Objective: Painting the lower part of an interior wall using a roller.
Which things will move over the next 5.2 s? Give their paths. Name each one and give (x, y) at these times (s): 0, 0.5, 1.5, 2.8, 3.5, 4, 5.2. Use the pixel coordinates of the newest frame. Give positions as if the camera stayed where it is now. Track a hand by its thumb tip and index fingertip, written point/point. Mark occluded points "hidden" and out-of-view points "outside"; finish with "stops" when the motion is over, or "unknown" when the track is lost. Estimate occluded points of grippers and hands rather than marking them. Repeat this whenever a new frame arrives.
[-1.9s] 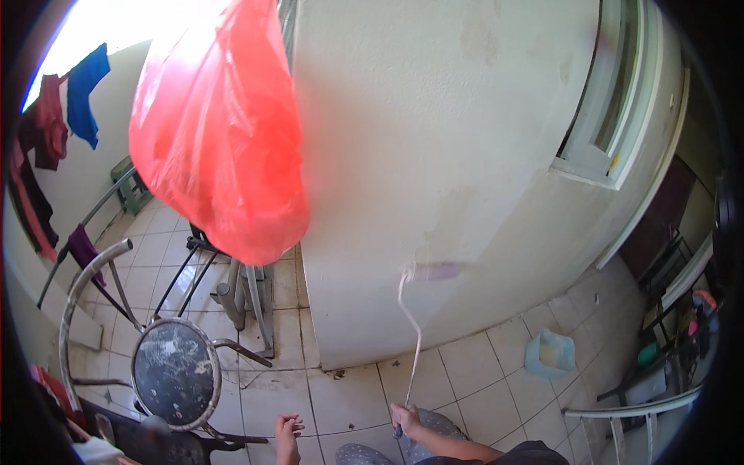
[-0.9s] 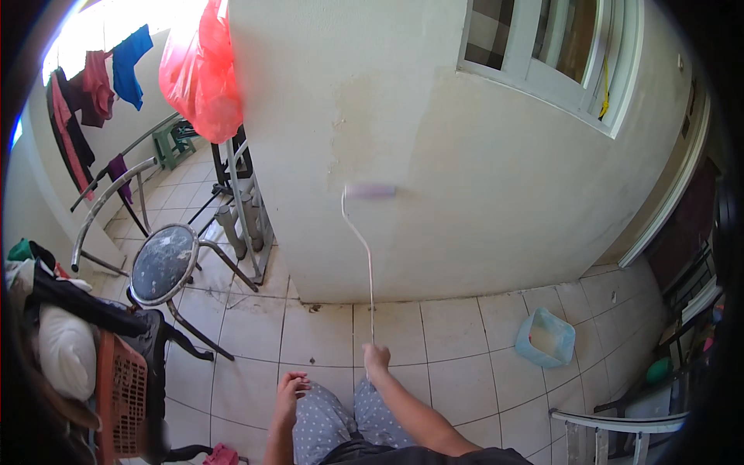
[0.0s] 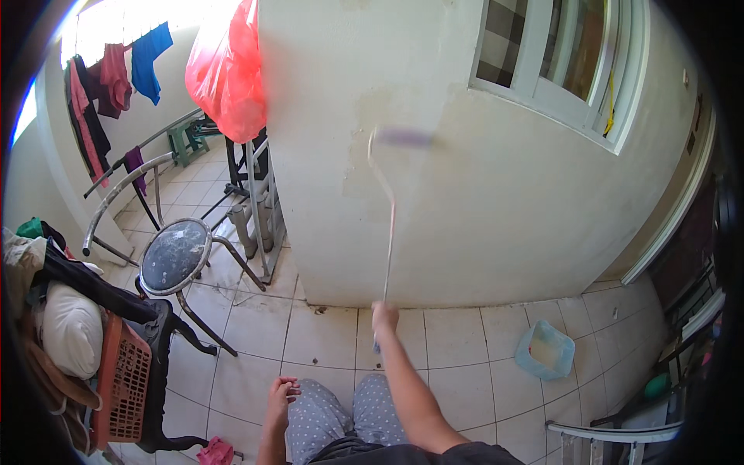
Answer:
long-handled paint roller: (393, 215) (402, 273) (435, 174) (370, 274) (355, 275) (335, 234) (332, 208)
right hand: (379, 305)/(378, 311) (389, 350)/(389, 356) (407, 265)/(408, 276) (362, 351)/(366, 357) (353, 348)/(355, 353) (330, 309)/(335, 314) (322, 291)/(327, 295)

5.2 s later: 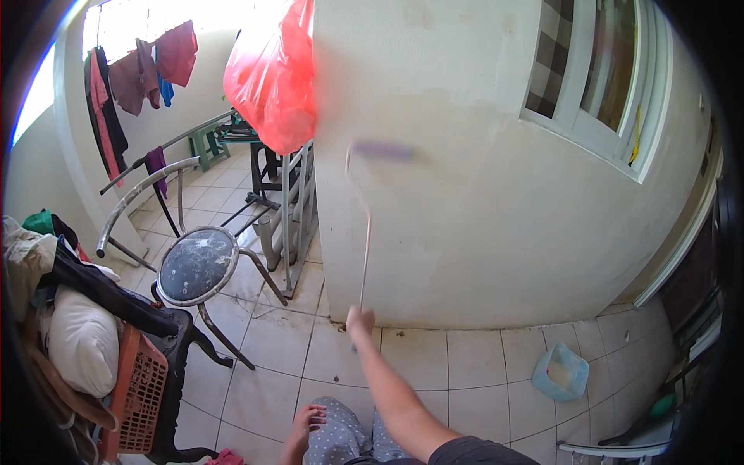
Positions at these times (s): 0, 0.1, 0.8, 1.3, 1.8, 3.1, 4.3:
long-handled paint roller: (369, 227) (383, 182) (368, 236) (354, 289) (325, 195) (371, 314) (334, 198)
left hand: (316, 412)/(323, 410) (317, 408)/(324, 406) (328, 407)/(335, 405) (333, 420)/(340, 419) (321, 424)/(328, 423) (330, 436)/(335, 433) (312, 430)/(318, 427)
right hand: (354, 310)/(358, 314) (368, 273)/(369, 279) (358, 329)/(362, 338) (361, 380)/(361, 388) (330, 302)/(334, 319) (377, 381)/(376, 397) (321, 295)/(319, 327)

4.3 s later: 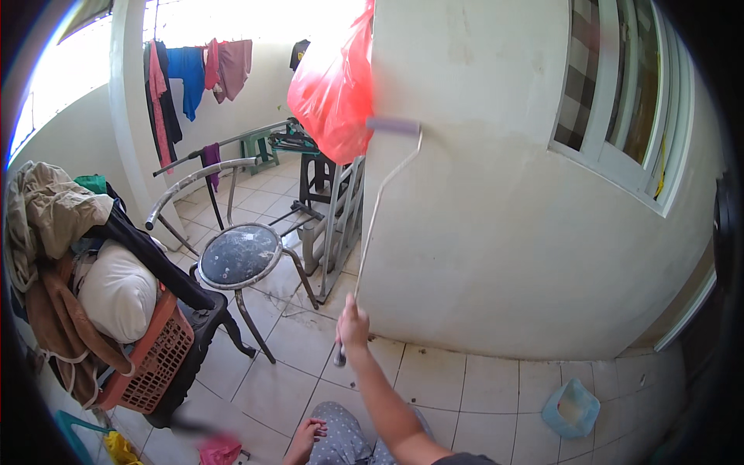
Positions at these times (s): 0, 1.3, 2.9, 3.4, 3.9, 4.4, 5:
long-handled paint roller: (375, 209) (425, 342) (497, 397) (545, 438) (515, 442) (484, 441) (515, 437)
light blue paint tub: (571, 409) (571, 409) (571, 409) (579, 410) (560, 409) (520, 404) (518, 399)
left hand: (318, 424)/(325, 422) (331, 436)/(337, 435) (337, 436)/(343, 435) (362, 424)/(366, 425) (353, 429)/(358, 429) (362, 430)/(368, 430) (358, 431)/(364, 431)
right hand: (353, 295)/(346, 324) (419, 399)/(415, 416) (490, 434)/(487, 445) (525, 464)/outside outside outside (508, 459)/(510, 454)

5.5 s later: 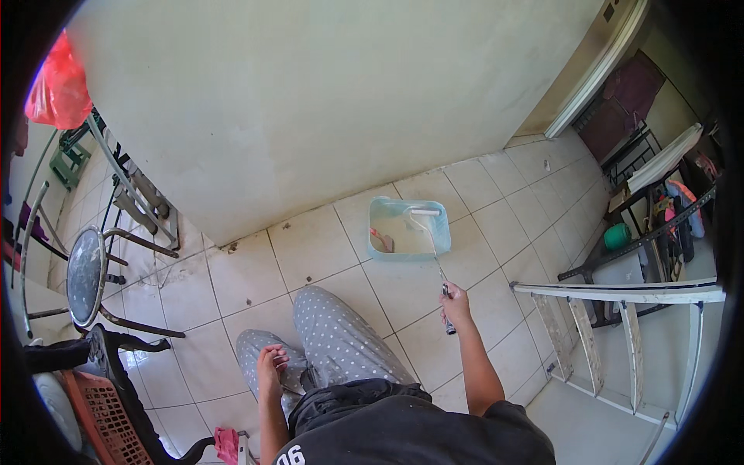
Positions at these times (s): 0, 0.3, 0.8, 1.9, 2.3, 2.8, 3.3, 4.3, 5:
long-handled paint roller: (437, 258) (434, 264) (443, 242) (437, 241) (445, 241) (439, 238) (444, 243) (442, 275) (439, 301)
right hand: (441, 297)/(444, 282) (444, 291)/(443, 283) (458, 268)/(455, 259) (453, 259)/(452, 258) (464, 262)/(461, 257) (459, 254)/(457, 250) (467, 259)/(465, 254) (453, 335)/(452, 337) (452, 348)/(444, 362)

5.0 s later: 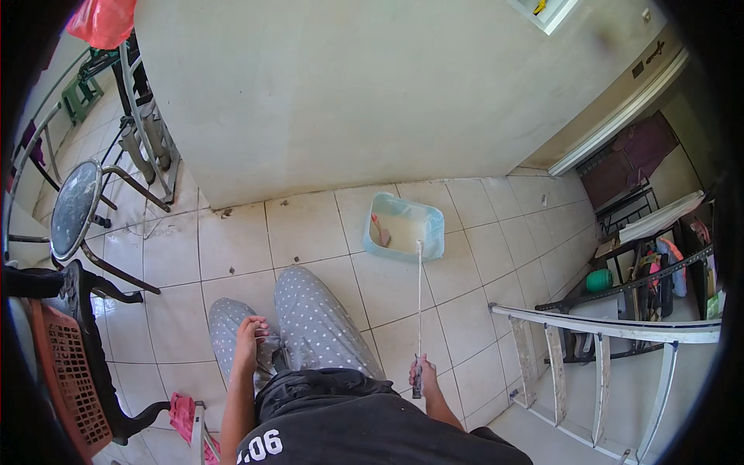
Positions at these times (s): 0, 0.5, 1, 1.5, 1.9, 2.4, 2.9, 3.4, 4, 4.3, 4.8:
long-handled paint roller: (420, 305) (431, 295) (425, 305) (299, 249) (237, 242) (254, 249) (260, 264) (292, 250) (303, 229) (300, 213) (285, 219)
paintbrush with red-tipped handle: (380, 230) (380, 230) (380, 230) (380, 230) (379, 226) (381, 213) (378, 202) stops
left hand: (257, 323)/(262, 320) (258, 325)/(263, 323) (261, 325)/(266, 322) (336, 272)/(334, 270) (259, 255)/(256, 255) (271, 258)/(269, 258) (283, 275)/(282, 275) (308, 264)/(310, 264) (287, 280)/(294, 276) (261, 306)/(268, 302) (260, 314)/(267, 311)
right hand: (425, 353)/(414, 365) (426, 330)/(419, 343) (421, 351)/(416, 364) (381, 302)/(373, 316) (384, 222)/(388, 224) (379, 214)/(384, 210) (382, 199)/(387, 201) (345, 305)/(335, 314) (311, 263)/(309, 256) (314, 272)/(312, 256) (295, 254)/(294, 243)

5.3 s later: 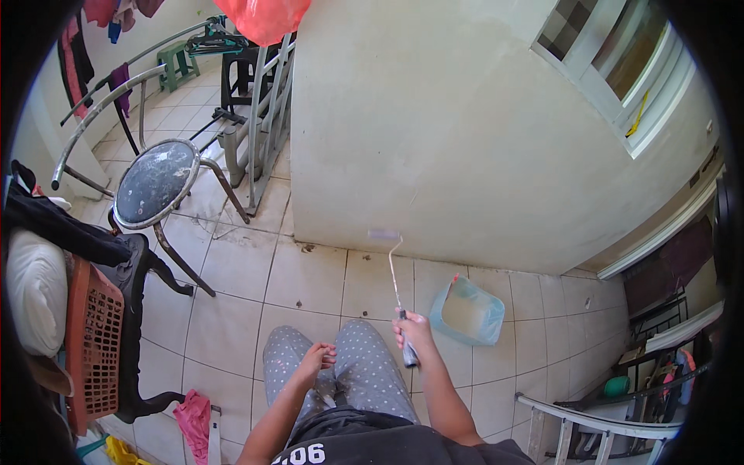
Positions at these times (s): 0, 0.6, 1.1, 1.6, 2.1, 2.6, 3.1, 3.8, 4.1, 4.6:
long-handled paint roller: (395, 288) (441, 245) (383, 309) (400, 275) (420, 262) (418, 269) (426, 267) (397, 289) (376, 300) (371, 274)
left hand: (328, 350)/(334, 349) (327, 351)/(333, 350) (314, 361)/(321, 360) (314, 358)/(319, 357) (318, 359)/(325, 358) (321, 363)/(326, 362) (317, 362)/(322, 360) (318, 360)/(323, 358) (307, 350)/(311, 347) (291, 352)/(294, 349)
right hand: (395, 321)/(396, 308) (434, 347)/(440, 318) (386, 352)/(386, 334) (403, 331)/(399, 309) (411, 348)/(414, 318) (416, 343)/(414, 312) (422, 346)/(423, 312) (398, 326)/(397, 308) (380, 325)/(378, 313) (374, 310)/(369, 293)

